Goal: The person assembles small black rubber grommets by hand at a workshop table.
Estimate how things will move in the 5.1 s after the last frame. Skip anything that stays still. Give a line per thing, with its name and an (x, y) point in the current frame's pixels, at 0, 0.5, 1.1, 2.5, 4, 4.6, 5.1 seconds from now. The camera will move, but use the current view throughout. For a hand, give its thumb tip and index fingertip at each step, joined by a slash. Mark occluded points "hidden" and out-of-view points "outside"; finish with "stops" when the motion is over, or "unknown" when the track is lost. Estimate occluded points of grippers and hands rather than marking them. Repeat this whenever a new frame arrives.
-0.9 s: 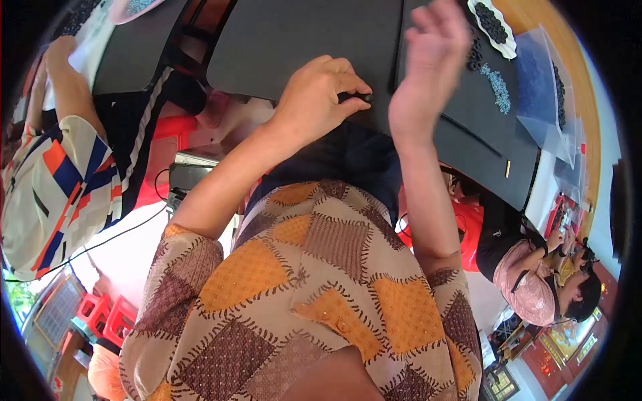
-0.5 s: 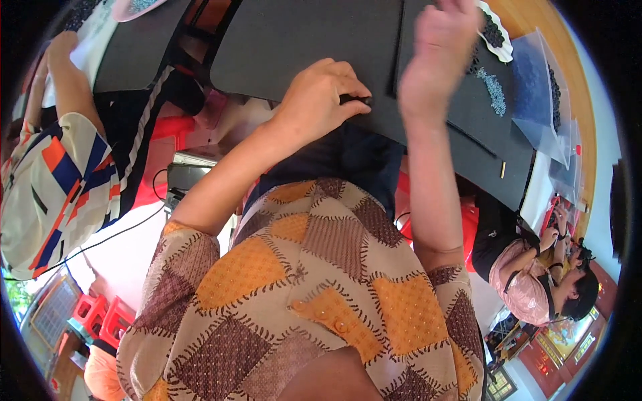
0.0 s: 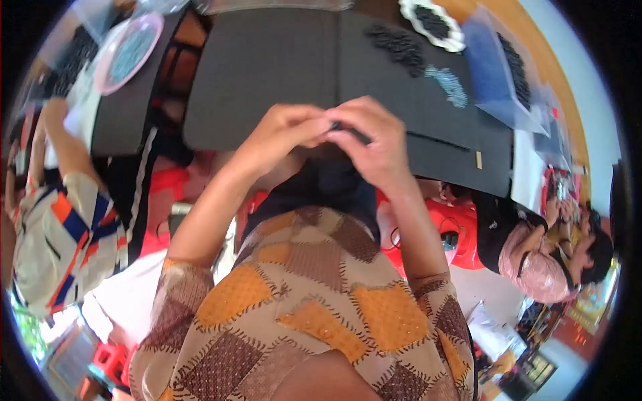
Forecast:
handful of black rubber grommets: (395, 45) (395, 45) (413, 51) (325, 12) hidden hidden hidden
handful of black rubber grommets: hidden hidden hidden (393, 56) (388, 66) (435, 37) (335, 36)
left hand: (325, 125)/(331, 127) (368, 50)/(357, 44) (405, 63)/(404, 43) outside/(332, 1) unknown
right hand: (332, 135)/(332, 114) (533, 82)/(544, 76) (403, 76)/(410, 39) (390, 58)/(403, 34) (381, 62)/(387, 59) (413, 24)/(414, 27) (318, 31)/(314, 19)

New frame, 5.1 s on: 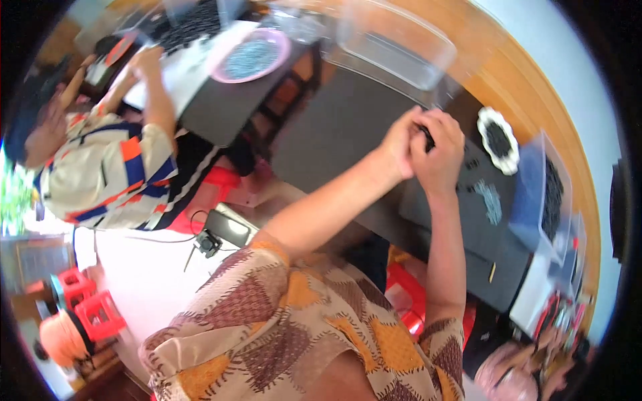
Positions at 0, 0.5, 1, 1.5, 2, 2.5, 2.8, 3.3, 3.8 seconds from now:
small bunch of black rubber grommets: (469, 170) (469, 170) (469, 170) (469, 170) (469, 170) (468, 164) (469, 163) (464, 157) (414, 149)
left hand: (416, 107)/(431, 115) (278, 66)/(299, 52) (169, 41)/(180, 35) (153, 9)/(159, 6) (418, 157)/(426, 137) (450, 155)/(455, 143) (464, 143)/(468, 137) (461, 139)/(462, 135) (411, 120)/(424, 125)
right hand: (416, 129)/(418, 119) (242, 81)/(253, 45) (391, 94)/(391, 80) (482, 197)/(482, 194) (462, 192)/(473, 186) (453, 186)/(463, 185) (463, 179)/(471, 174) (461, 163)/(464, 157) (420, 159)/(415, 143)

